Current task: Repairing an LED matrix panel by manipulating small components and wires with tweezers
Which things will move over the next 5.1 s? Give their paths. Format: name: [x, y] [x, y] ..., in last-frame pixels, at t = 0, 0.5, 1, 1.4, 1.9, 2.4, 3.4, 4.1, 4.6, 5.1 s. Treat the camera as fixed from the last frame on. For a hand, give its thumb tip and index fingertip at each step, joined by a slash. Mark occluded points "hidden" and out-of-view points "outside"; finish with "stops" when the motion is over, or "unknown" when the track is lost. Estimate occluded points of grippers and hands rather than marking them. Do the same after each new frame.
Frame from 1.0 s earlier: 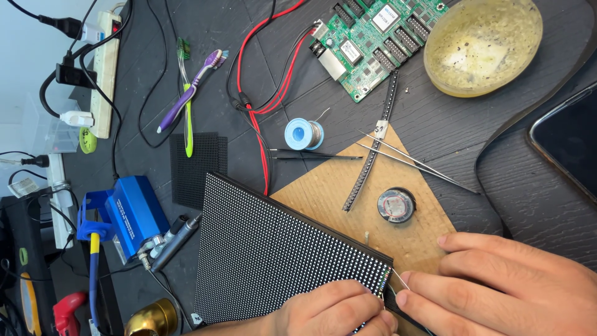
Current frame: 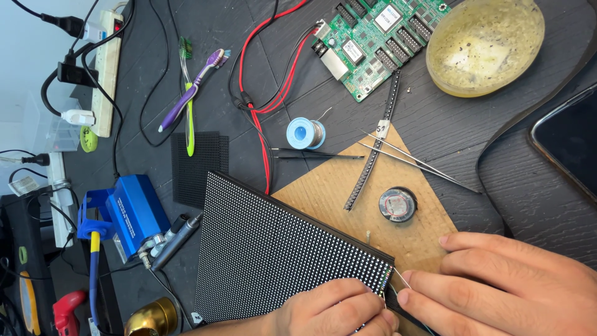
light blue jumper wire with two needle probes: [397, 283] [398, 282] [398, 282] [398, 282] [398, 282] [400, 283] [401, 293] outside outside outside
left hand: [388, 314]/[388, 311] [389, 314]/[390, 312] [389, 316]/[389, 312] [389, 318]/[389, 313] [387, 313]/[388, 314] [391, 317]/[391, 312] [386, 311]/[386, 316] outside outside outside
right hand: [440, 311]/[404, 291] [439, 310]/[404, 289] [439, 307]/[404, 289] [439, 307]/[404, 287] [439, 309]/[404, 289] [437, 305]/[406, 289] [442, 316]/[410, 296] outside/[430, 289] [495, 224]/[441, 225] [517, 232]/[456, 236]

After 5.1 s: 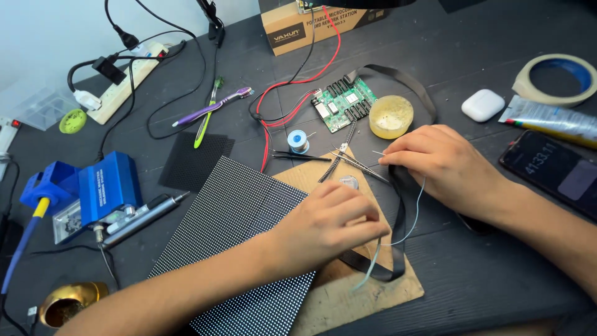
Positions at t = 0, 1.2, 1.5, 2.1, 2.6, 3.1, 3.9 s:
light blue jumper wire with two needle probes: [396, 243] [373, 242] [374, 238] [375, 239] [374, 243] [371, 245] [381, 271]
left hand: [371, 225]/[384, 225] [329, 193]/[329, 192] [332, 186]/[334, 189] [335, 186]/[334, 190] [331, 188]/[332, 191] [307, 213]/[303, 203] [290, 253]/[282, 183]
right hand: [404, 163]/[383, 162] [382, 183]/[372, 180] [385, 181]/[372, 178] [384, 182]/[373, 179] [382, 184]/[374, 183] [381, 183]/[370, 184] [428, 249]/[398, 259]

